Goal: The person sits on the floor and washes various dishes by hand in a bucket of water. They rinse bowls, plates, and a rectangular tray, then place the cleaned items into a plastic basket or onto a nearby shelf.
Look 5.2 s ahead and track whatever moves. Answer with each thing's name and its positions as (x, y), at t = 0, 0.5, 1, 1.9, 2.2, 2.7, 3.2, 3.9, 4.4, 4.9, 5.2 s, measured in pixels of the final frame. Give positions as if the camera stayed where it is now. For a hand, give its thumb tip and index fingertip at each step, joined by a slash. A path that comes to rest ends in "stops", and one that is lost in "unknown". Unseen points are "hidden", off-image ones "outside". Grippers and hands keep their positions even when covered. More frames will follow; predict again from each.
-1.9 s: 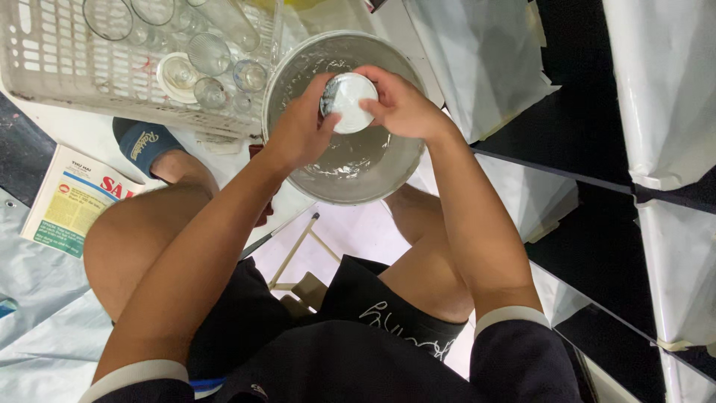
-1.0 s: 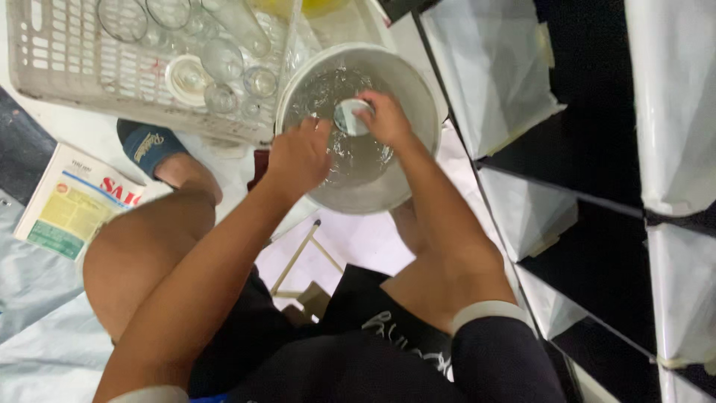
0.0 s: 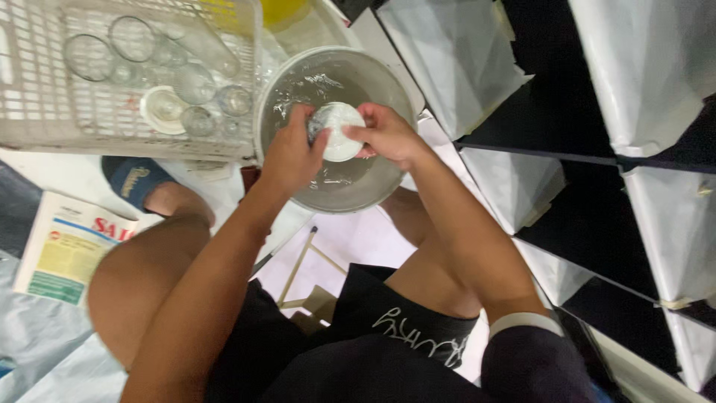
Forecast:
small white dish with dark patterned edge: (337, 131) (322, 120) (339, 90) (343, 76) (342, 92) (335, 82) (337, 96) (472, 56) outside outside outside
left hand: (330, 131)/(310, 107) (323, 121)/(306, 89) (301, 140)/(300, 92) (304, 152)/(299, 122) (305, 151)/(299, 122) (302, 148)/(295, 125) (320, 141)/(318, 113) (416, 35)/(396, 81) (669, 127)/(640, 146) (645, 179)/(632, 184) (637, 183)/(631, 185)
right hand: (344, 128)/(345, 123) (325, 113)/(328, 111) (355, 91)/(330, 74) (346, 75)/(338, 60) (344, 83)/(337, 69) (339, 76)/(339, 62) (343, 85)/(345, 64) (502, 133)/(546, 89) outside outside outside

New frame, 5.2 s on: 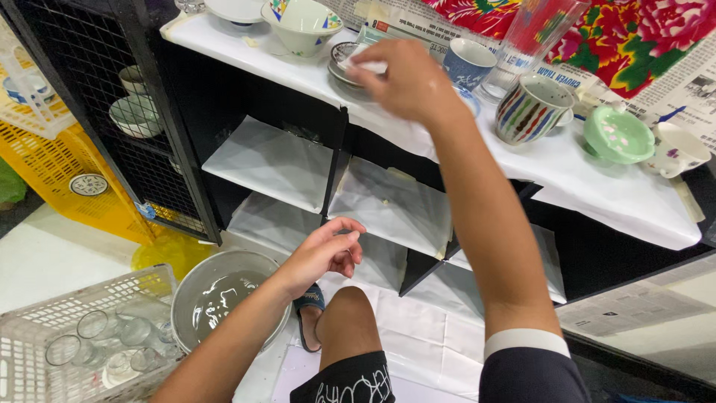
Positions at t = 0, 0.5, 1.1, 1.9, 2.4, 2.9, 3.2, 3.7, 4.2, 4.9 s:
green rectangular two-compartment tray: (378, 38) (386, 60) (385, 38) (194, 145) (184, 284) (250, 278) (260, 280) (261, 272) (248, 273) (242, 277)
left hand: (353, 234)/(363, 233) (381, 277)/(390, 270) (382, 314)/(394, 307) (143, 278)/(205, 250) (163, 297)/(163, 283) (201, 277)/(188, 266) (197, 283)/(186, 270) (204, 284)/(196, 273) (223, 276)/(213, 275) (229, 284)/(213, 280)
right hand: (360, 67)/(357, 54) (406, 96)/(403, 78) (406, 54)/(408, 39) (240, 177)/(230, 165) (189, 266)/(186, 236) (243, 274)/(246, 267) (253, 276)/(258, 270) (259, 261)/(260, 258) (256, 265)/(254, 261) (243, 264)/(246, 258)

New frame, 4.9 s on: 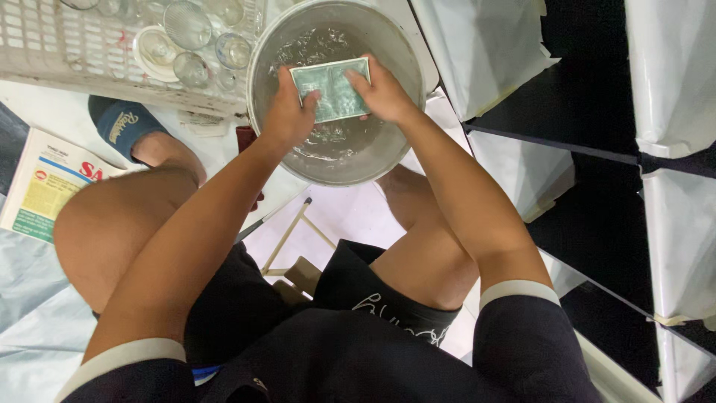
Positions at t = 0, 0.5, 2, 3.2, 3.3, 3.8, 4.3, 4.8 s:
green rectangular two-compartment tray: (331, 91) (332, 84) (330, 82) (329, 88) (328, 86) (336, 77) (331, 53) (335, 82)
left hand: (317, 93)/(297, 70) (310, 70)/(297, 49) (303, 98)/(298, 73) (309, 99)/(296, 61) (315, 93)/(292, 64) (313, 113)/(289, 60) (307, 122)/(303, 112) (311, 102)/(296, 78)
right hand: (346, 76)/(352, 68) (355, 70)/(352, 60) (335, 72)/(334, 59) (338, 88)/(343, 65) (338, 80)/(344, 69) (352, 66)/(352, 51) (352, 59)/(341, 36) (345, 67)/(339, 57)

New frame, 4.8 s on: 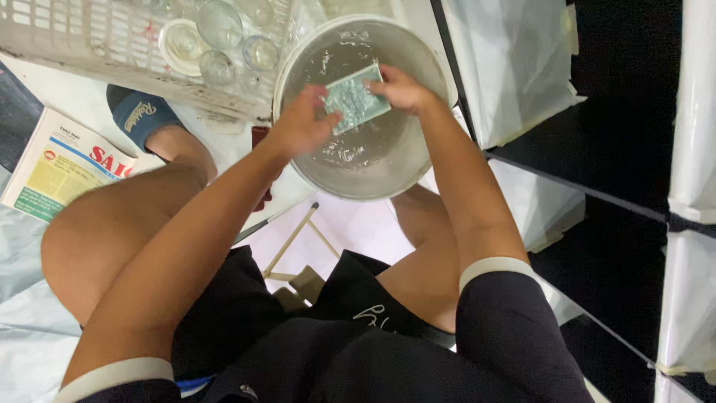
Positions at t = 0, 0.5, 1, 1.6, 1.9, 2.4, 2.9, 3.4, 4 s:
green rectangular two-compartment tray: (355, 98) (353, 101) (348, 103) (350, 101) (352, 104) (348, 97) (355, 97) (365, 82) (355, 85)
left hand: (336, 117)/(323, 92) (340, 101)/(327, 81) (339, 111)/(323, 76) (336, 101)/(316, 73) (337, 116)/(326, 80) (331, 107)/(326, 65) (337, 96)/(330, 63) (335, 112)/(326, 58) (324, 125)/(327, 103)
right hand: (367, 85)/(361, 75) (367, 94)/(368, 81) (358, 99)/(364, 84) (366, 87)/(373, 79) (366, 101)/(371, 81) (363, 102)/(368, 71) (369, 104)/(371, 67) (387, 89)/(386, 71) (367, 76)/(370, 64)

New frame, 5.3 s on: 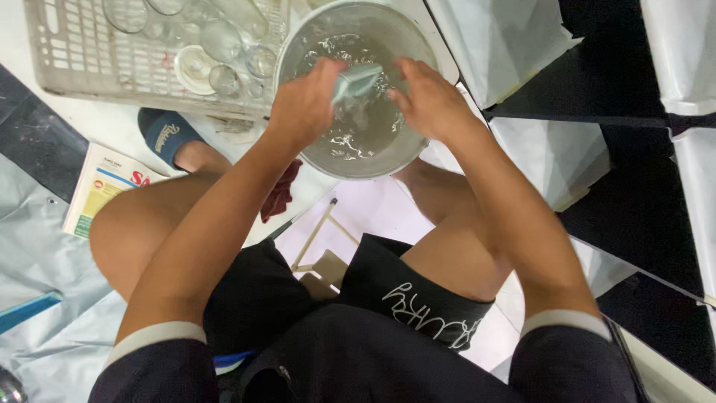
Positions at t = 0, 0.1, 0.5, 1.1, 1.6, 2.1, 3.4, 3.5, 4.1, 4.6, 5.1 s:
green rectangular two-compartment tray: (354, 83) (360, 84) (354, 104) (334, 84) (183, 16) (114, 38) (142, 43) (139, 46) (103, 243) stops
left hand: (329, 100)/(339, 68) (334, 98)/(352, 79) (339, 111)/(351, 99) (318, 96)/(314, 61) (163, 14)/(137, 12) (98, 27)/(69, 23) (142, 57)/(131, 43) (130, 59)/(129, 53) (305, 232)/(303, 207) (325, 234)/(341, 210) (328, 242)/(337, 215)
right hand: (390, 92)/(397, 60) (398, 95)/(400, 72) (396, 79)/(393, 55) (370, 79)/(369, 42) (313, 65)/(303, 19) (255, 87)/(235, 46) (249, 100)/(226, 73) (251, 92)/(228, 70) (355, 213)/(349, 179) unknown

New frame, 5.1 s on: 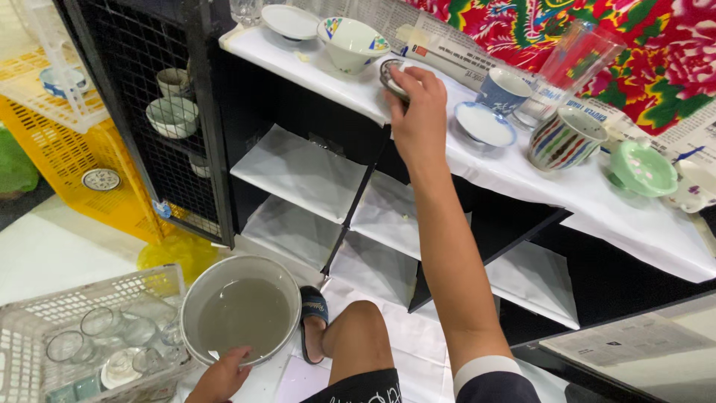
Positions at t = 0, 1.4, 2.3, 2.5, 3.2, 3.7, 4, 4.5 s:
small white dish with dark patterned edge: (396, 76) (244, 319) (303, 262) (302, 255) (304, 271) (277, 261) (225, 267) (103, 335)
plain white saucer: (390, 88) (213, 319) (255, 295) (261, 295) (277, 264) (256, 256) (216, 264) (98, 331)
left hand: (252, 366)/(253, 342) (186, 328)/(169, 312) (227, 287)/(226, 270) (235, 289)/(233, 273) (236, 266)/(233, 261) (216, 273)/(206, 267) (150, 271)/(151, 266) (66, 320)/(51, 322)
right hand: (386, 96)/(391, 70) (199, 344)/(197, 316) (275, 250)/(277, 244) (274, 251)/(272, 245) (250, 267)/(253, 254) (223, 267)/(225, 254) (185, 279)/(191, 250) (184, 311)/(180, 298)

